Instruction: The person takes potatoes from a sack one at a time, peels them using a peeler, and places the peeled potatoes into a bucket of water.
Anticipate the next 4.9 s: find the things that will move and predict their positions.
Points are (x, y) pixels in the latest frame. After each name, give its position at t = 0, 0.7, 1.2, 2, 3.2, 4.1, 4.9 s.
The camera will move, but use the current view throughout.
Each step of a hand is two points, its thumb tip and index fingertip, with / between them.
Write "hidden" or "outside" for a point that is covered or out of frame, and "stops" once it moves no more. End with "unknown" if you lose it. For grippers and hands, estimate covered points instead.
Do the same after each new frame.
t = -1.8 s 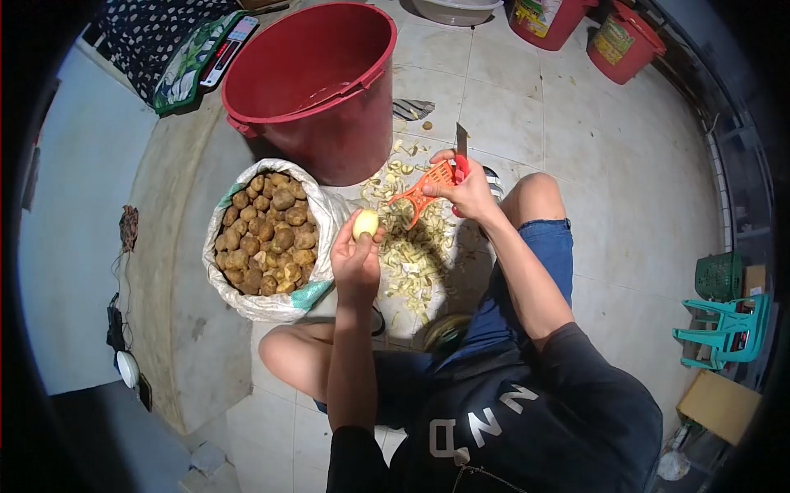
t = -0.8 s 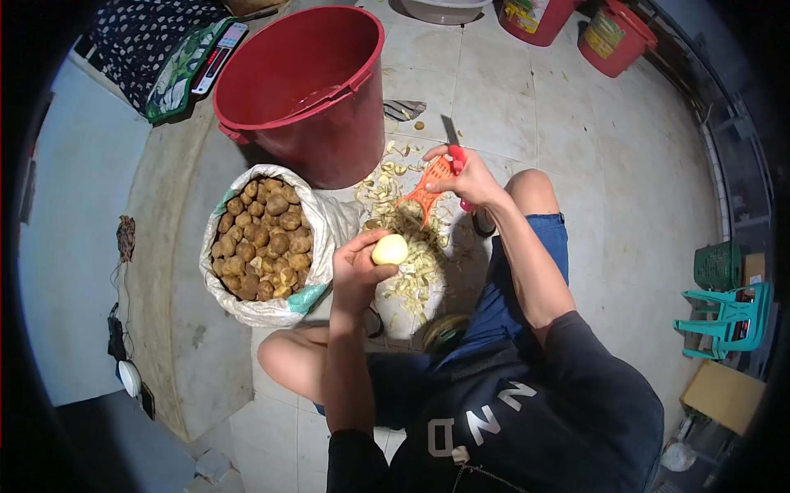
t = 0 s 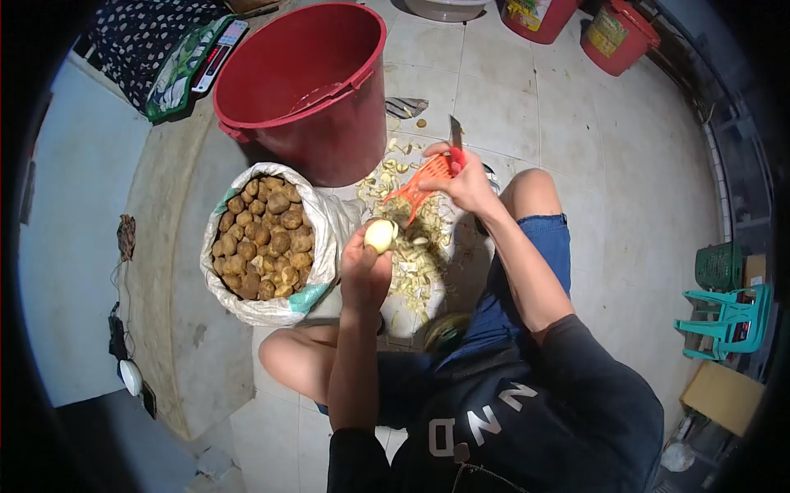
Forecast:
orange peeler: (421, 186) (407, 210) (423, 190) (434, 166) (402, 203) (439, 177) (415, 187)
red-handled knife: (457, 155) (437, 176) (463, 156) (459, 137) (426, 173) (470, 143) (436, 157)
small potato: (379, 235) (374, 241) hidden hidden (378, 238) (298, 238) (335, 247)
left hand: (374, 246)/(381, 218) (378, 250)/(371, 225) (362, 235)/(368, 230) (391, 288)/(396, 291) (363, 227)/(373, 227) (281, 225)/(285, 220) (259, 229)/(257, 226)
right hand: (418, 185)/(425, 158) (404, 210)/(405, 182) (426, 182)/(434, 157) (433, 155)/(442, 139) (403, 204)/(406, 183) (440, 173)/(447, 150) (415, 184)/(422, 158)

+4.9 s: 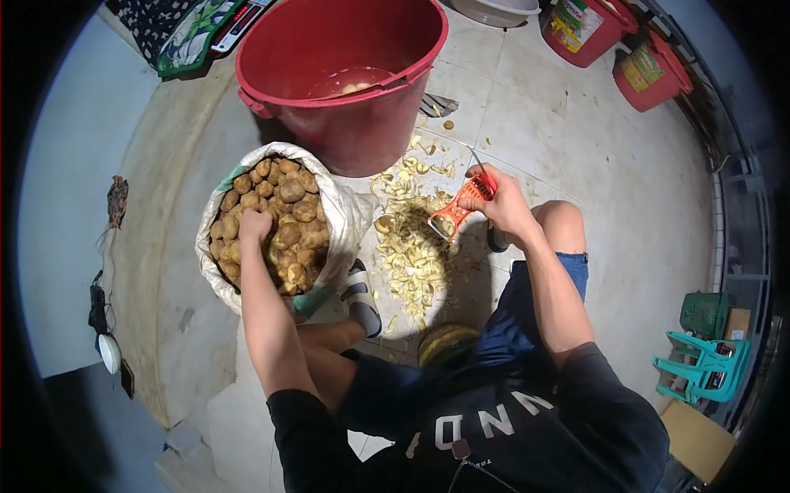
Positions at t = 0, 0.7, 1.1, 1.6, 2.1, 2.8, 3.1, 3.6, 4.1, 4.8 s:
orange peeler: (459, 207) (467, 221) (462, 218) (467, 215) (468, 214) (466, 222) (472, 212) (471, 210) (455, 236) (464, 235)
red-handled knife: (488, 180) (499, 198) (490, 195) (498, 193) (501, 190) (496, 196) (505, 188) (506, 187) (488, 199) (501, 201)
small potato: (363, 261) (410, 281) (399, 281) (402, 277) (403, 278) (403, 277) (407, 281) stops
round potato: hidden (421, 246) (424, 267) (425, 262) (427, 261) (428, 259) (427, 257) (426, 254) (430, 264) (422, 260)
left hand: (267, 216)/(265, 211) (424, 263)/(418, 225) (428, 294)/(420, 251) (429, 285)/(421, 242) (429, 283)/(423, 238) (431, 278)/(425, 236) (427, 278)/(422, 237) (426, 276)/(420, 240) (431, 282)/(425, 241) (423, 279)/(419, 240)
right hand: (460, 205)/(470, 177) (464, 221)/(470, 194) (454, 224)/(463, 197) (458, 221)/(470, 197) (462, 219)/(472, 195) (459, 228)/(471, 202) (465, 213)/(477, 192) (466, 213)/(478, 190) (456, 228)/(467, 200) (459, 234)/(469, 201)

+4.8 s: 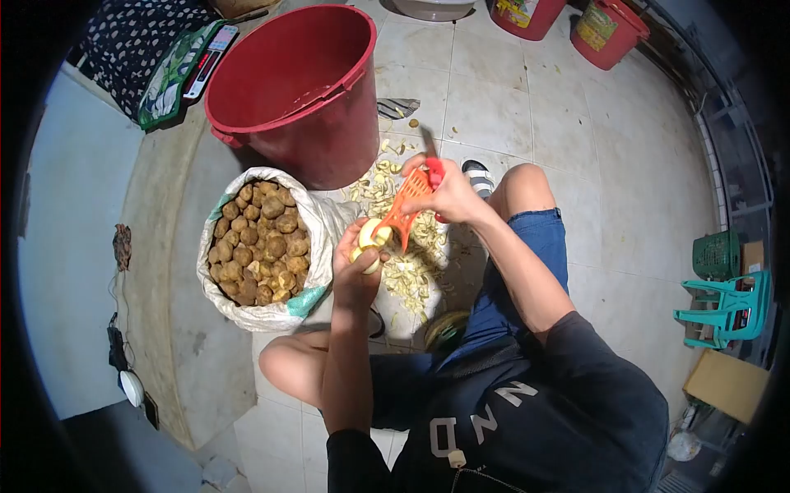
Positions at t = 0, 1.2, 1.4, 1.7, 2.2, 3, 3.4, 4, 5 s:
orange peeler: (407, 205) (405, 200) (410, 182) (418, 183) (412, 202) (412, 194) (407, 200) (413, 190) (440, 163)
red-handled knife: (434, 166) (433, 164) (441, 151) (449, 149) (439, 164) (443, 159) (432, 164) (444, 155) (484, 132)
small potato: (364, 260) (369, 262) (369, 266) (364, 256) (362, 256) (365, 262) (375, 263) (365, 256) (206, 195)
round potato: (374, 234) (370, 236) (375, 238) (383, 241) (383, 241) (361, 233) (374, 235) (382, 239) (181, 169)
left hand: (374, 250)/(371, 218) (367, 246)/(365, 215) (375, 249)/(370, 222) (387, 252)/(377, 223) (388, 253)/(378, 228) (367, 236)/(363, 217) (377, 241)/(374, 221) (390, 251)/(379, 226) (173, 181)/(182, 161)
right hand: (401, 204)/(407, 174) (398, 205)/(402, 173) (407, 190)/(412, 162) (415, 187)/(417, 159) (407, 201)/(407, 174) (407, 194)/(413, 171) (400, 201)/(406, 175) (410, 191)/(415, 166) (445, 159)/(454, 134)

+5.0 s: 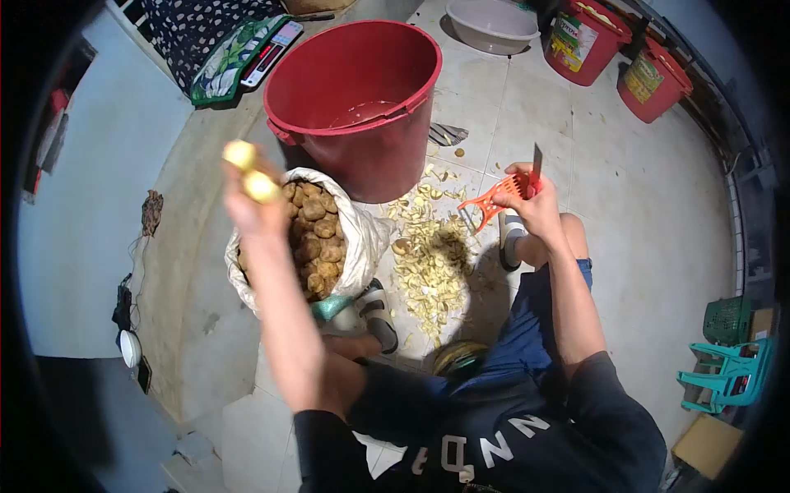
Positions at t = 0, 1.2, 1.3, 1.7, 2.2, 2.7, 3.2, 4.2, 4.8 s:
orange peeler: (490, 201) (481, 218) (472, 221) (464, 218) (465, 216) (444, 234) (441, 243) (457, 226) (449, 241)
red-handled knife: (535, 179) (510, 192) (499, 194) (489, 194) (488, 193) (473, 202) (462, 214) (489, 201) (471, 211)
oval potato: hidden hidden hidden hidden hidden (369, 223) (422, 270) stops
left hand: (229, 165)/(242, 148) (283, 238)/(284, 236) (293, 239)/(288, 237) (309, 224)/(301, 211) (292, 233)/(293, 231) (371, 230)/(369, 206) (425, 288)/(420, 256) (422, 281)/(421, 248) (419, 278)/(417, 248)
right hand: (495, 198)/(507, 175) (485, 209)/(495, 193) (476, 212)/(486, 194) (468, 208)/(476, 191) (469, 207)/(476, 189) (446, 234)/(459, 215) (436, 251)/(444, 229) (455, 230)/(464, 209) (443, 247)/(451, 223)

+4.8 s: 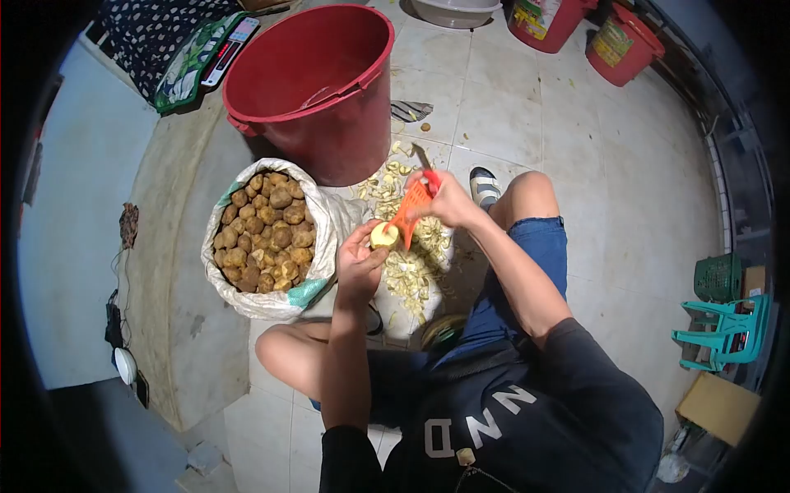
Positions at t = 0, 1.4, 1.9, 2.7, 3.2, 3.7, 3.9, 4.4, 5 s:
orange peeler: (411, 210) (409, 213) (408, 213) (410, 191) (421, 184) (422, 189) (416, 195) (414, 192) (415, 213)
red-handled knife: (431, 176) (432, 178) (432, 179) (440, 163) (454, 157) (451, 156) (450, 161) (447, 161) (431, 172)
oval potato: (384, 237) (388, 240) (382, 237) (374, 233) (373, 239) (381, 245) (370, 235) (365, 232) (390, 248)
left hand: (383, 249)/(379, 221) (383, 251)/(384, 224) (377, 252)/(380, 221) (368, 250)/(371, 218) (371, 257)/(369, 221) (383, 262)/(378, 227) (361, 254)/(367, 221) (366, 239)/(363, 218) (396, 262)/(386, 236)
right hand: (405, 215)/(411, 191) (407, 215)/(411, 189) (403, 219)/(405, 192) (406, 196)/(412, 169) (415, 195)/(419, 165) (417, 190)/(420, 162) (411, 197)/(414, 167) (411, 193)/(413, 164) (415, 212)/(408, 183)

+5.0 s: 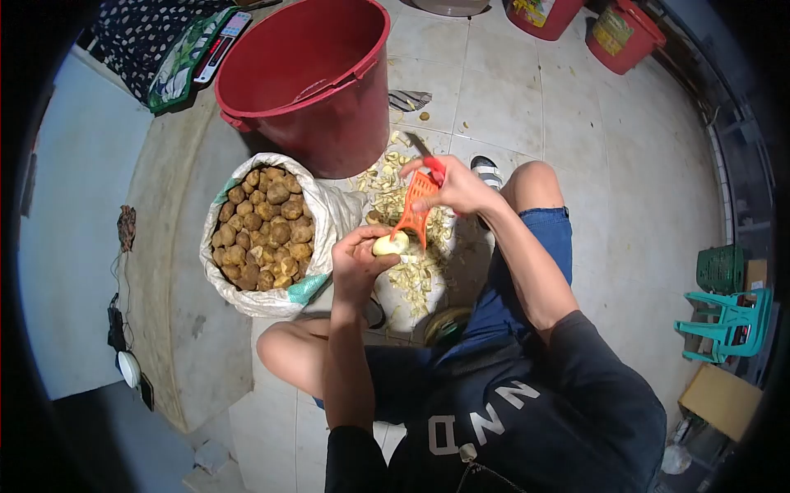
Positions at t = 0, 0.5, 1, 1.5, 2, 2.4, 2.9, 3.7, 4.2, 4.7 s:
orange peeler: (416, 207) (420, 178) (407, 205) (421, 172) (426, 172) (416, 163) (416, 168) (414, 193) stops
red-handled knife: (432, 164) (453, 148) (435, 167) (456, 141) (448, 136) (432, 138) (432, 138) (424, 156) (431, 153) (434, 156)
oval potato: (390, 244) (377, 234) (376, 237) (358, 227) (308, 216) (279, 211) (252, 205) (370, 245) (368, 245) (361, 249)
brown potato: hidden hidden hidden hidden hidden hidden (247, 183) (389, 230) (390, 228) (368, 220)
left hand: (397, 258)/(386, 231) (372, 241)/(375, 223) (378, 244)/(372, 219) (351, 235)/(352, 212) (245, 213)/(240, 211) (251, 201)/(241, 205) (245, 185)/(247, 182) (403, 246)/(390, 215) (400, 248)/(388, 217) (351, 217)/(355, 199)
right hand: (415, 205)/(408, 176) (418, 179)/(423, 154) (405, 208)/(404, 178) (420, 172)/(426, 149) (426, 166)/(432, 145) (416, 158)/(422, 136) (417, 164)/(426, 143) (411, 199)/(414, 170) (412, 191)/(417, 165) (411, 192)/(418, 170)

